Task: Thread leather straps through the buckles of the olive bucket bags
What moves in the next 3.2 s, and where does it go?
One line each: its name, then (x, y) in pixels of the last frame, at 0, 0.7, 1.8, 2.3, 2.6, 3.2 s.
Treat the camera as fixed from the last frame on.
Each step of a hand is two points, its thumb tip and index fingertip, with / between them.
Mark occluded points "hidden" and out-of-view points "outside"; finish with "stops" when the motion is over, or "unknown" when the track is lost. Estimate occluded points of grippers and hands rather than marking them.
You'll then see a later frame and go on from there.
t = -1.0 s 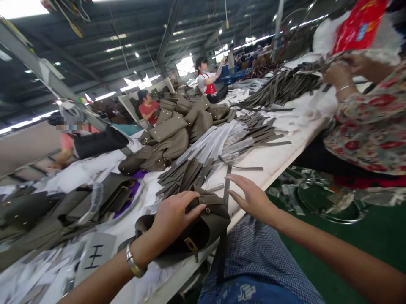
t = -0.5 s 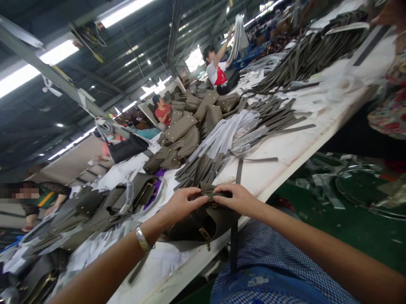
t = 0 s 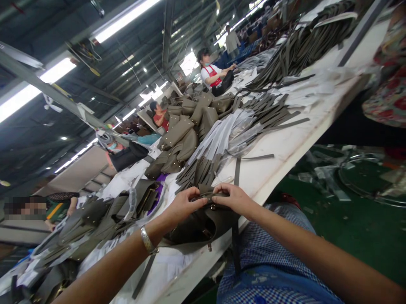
olive bucket bag: (200, 218) (199, 217) (198, 221) (189, 230) (191, 230) (193, 229)
white-handled screwdriver: hidden hidden (234, 185) (218, 203) (219, 210) (220, 211)
left hand: (208, 200)/(204, 201) (207, 202)/(206, 197) (205, 202)/(205, 197) (204, 204)/(203, 202) (204, 208)/(202, 205) (204, 210)/(201, 211)
right hand: (214, 198)/(214, 196) (213, 201)/(215, 199) (222, 191)/(223, 192) (210, 207)/(212, 210) (211, 212)/(211, 212) (210, 212)/(210, 214)

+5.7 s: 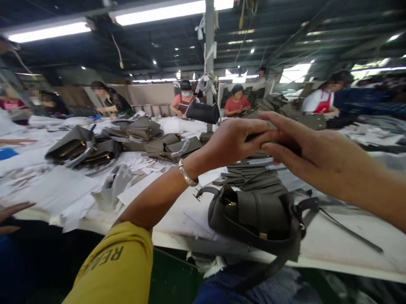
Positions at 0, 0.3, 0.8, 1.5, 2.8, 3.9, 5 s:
olive bucket bag: (255, 220) (255, 220) (253, 217) (248, 210) hidden (253, 212) (253, 212)
olive leather strap with clear plastic sleeve: (270, 144) (281, 151) (259, 180) (252, 179) (292, 74) (351, 195) (372, 163)
left hand: (275, 137)/(259, 149) (201, 163)/(202, 159) (198, 183)/(200, 176) (224, 172)/(222, 161) unknown
right hand: (270, 142)/(266, 124) (288, 158)/(291, 168) (253, 175)/(262, 193) (244, 172)/(242, 172) (302, 89)/(274, 117) (284, 164)/(278, 167) (308, 157)/(295, 155)

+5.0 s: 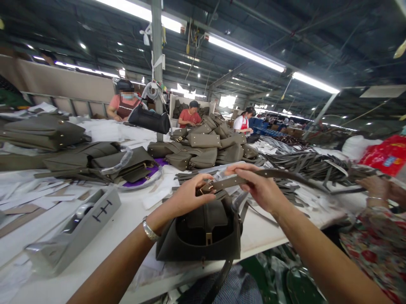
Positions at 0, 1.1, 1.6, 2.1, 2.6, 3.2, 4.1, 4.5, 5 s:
olive bucket bag: (202, 230) (200, 237) (197, 238) (197, 231) (198, 233) (197, 237) (197, 237) (199, 235) (201, 235)
olive leather strap with clear plastic sleeve: (270, 173) (238, 198) (208, 195) (200, 189) (204, 194) (192, 204) (186, 206) (191, 203) (183, 204)
left hand: (215, 198)/(214, 180) (205, 201)/(202, 189) (197, 202)/(194, 193) (190, 197)/(190, 194) (187, 210)/(187, 201) (187, 215)/(183, 205) (187, 215)/(185, 204) (178, 212)/(174, 199) (129, 234)/(124, 221)
right hand: (238, 171)/(230, 169) (209, 181)/(224, 190) (199, 203)/(194, 192) (193, 190)/(192, 195) (198, 186)/(208, 199) (190, 200)/(196, 201) (187, 206)/(181, 201) (199, 206)/(195, 197) (200, 203)/(200, 197)

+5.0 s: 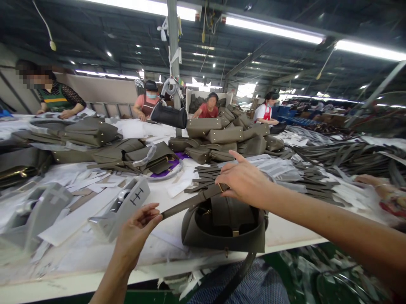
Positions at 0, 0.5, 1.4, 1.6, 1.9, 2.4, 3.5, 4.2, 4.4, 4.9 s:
olive bucket bag: (225, 224) (228, 226) (236, 231) (237, 229) (239, 229) (242, 231) (241, 232) (254, 240) stops
olive leather strap with clear plastic sleeve: (206, 194) (217, 182) (259, 171) (263, 170) (270, 168) (267, 171) (266, 169) (255, 155) (258, 154) (263, 162)
left hand: (161, 216)/(156, 205) (207, 189)/(212, 184) (229, 188)/(233, 191) (234, 191)/(234, 194) (237, 189)/(232, 195) (240, 190)/(238, 191) (240, 187)/(242, 186) (229, 182)/(230, 182) (233, 189)/(235, 187) (226, 212)/(230, 211)
right hand: (223, 194)/(222, 188) (224, 185)/(211, 181) (265, 162)/(246, 164) (262, 165)/(247, 167) (265, 165)/(251, 173) (260, 178)/(240, 186) (229, 202)/(228, 207) (235, 200)/(227, 187) (238, 198)/(242, 175) (235, 218)/(231, 203)

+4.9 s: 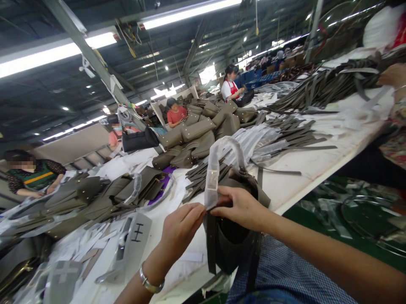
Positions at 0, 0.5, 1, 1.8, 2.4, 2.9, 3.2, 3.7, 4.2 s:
olive bucket bag: (236, 228) (241, 218) (216, 214) (214, 203) (213, 201) (214, 200) (212, 201) (211, 201) (206, 204)
olive leather strap with clear plastic sleeve: (217, 149) (228, 160) (166, 182) (188, 165) (188, 164) (187, 164) (186, 166) (181, 161) (181, 160)
white-handled screwdriver: hidden hidden hidden hidden hidden hidden hidden (241, 183) (263, 191)
left hand: (203, 214)/(207, 210) (226, 243)/(227, 229) (222, 211)/(218, 214) (224, 196)/(220, 207) (223, 192)/(222, 199) (224, 193)/(222, 199) (224, 194)/(220, 203) (224, 190)/(223, 194) (224, 190)/(225, 191)
right hand: (211, 216)/(205, 202) (242, 254)/(236, 248) (227, 192)/(221, 194) (231, 206)/(231, 209) (229, 201)/(230, 204) (228, 198)/(230, 202) (235, 196)/(237, 199) (245, 182)/(243, 180) (250, 188)/(247, 186)

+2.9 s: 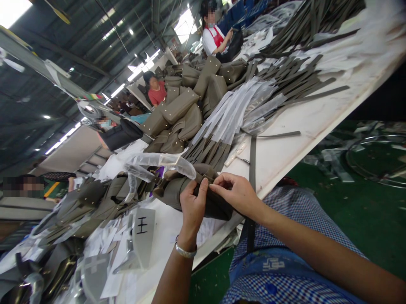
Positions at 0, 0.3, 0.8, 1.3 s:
white-handled screwdriver: hidden hidden (232, 159) (245, 175)
left hand: (206, 181)/(206, 187) (206, 182)/(205, 191) (205, 178)/(208, 181) (205, 178)/(209, 177)
right hand: (211, 186)/(214, 189) (221, 179)/(224, 181) (236, 157)/(234, 156) (229, 175)/(228, 169)

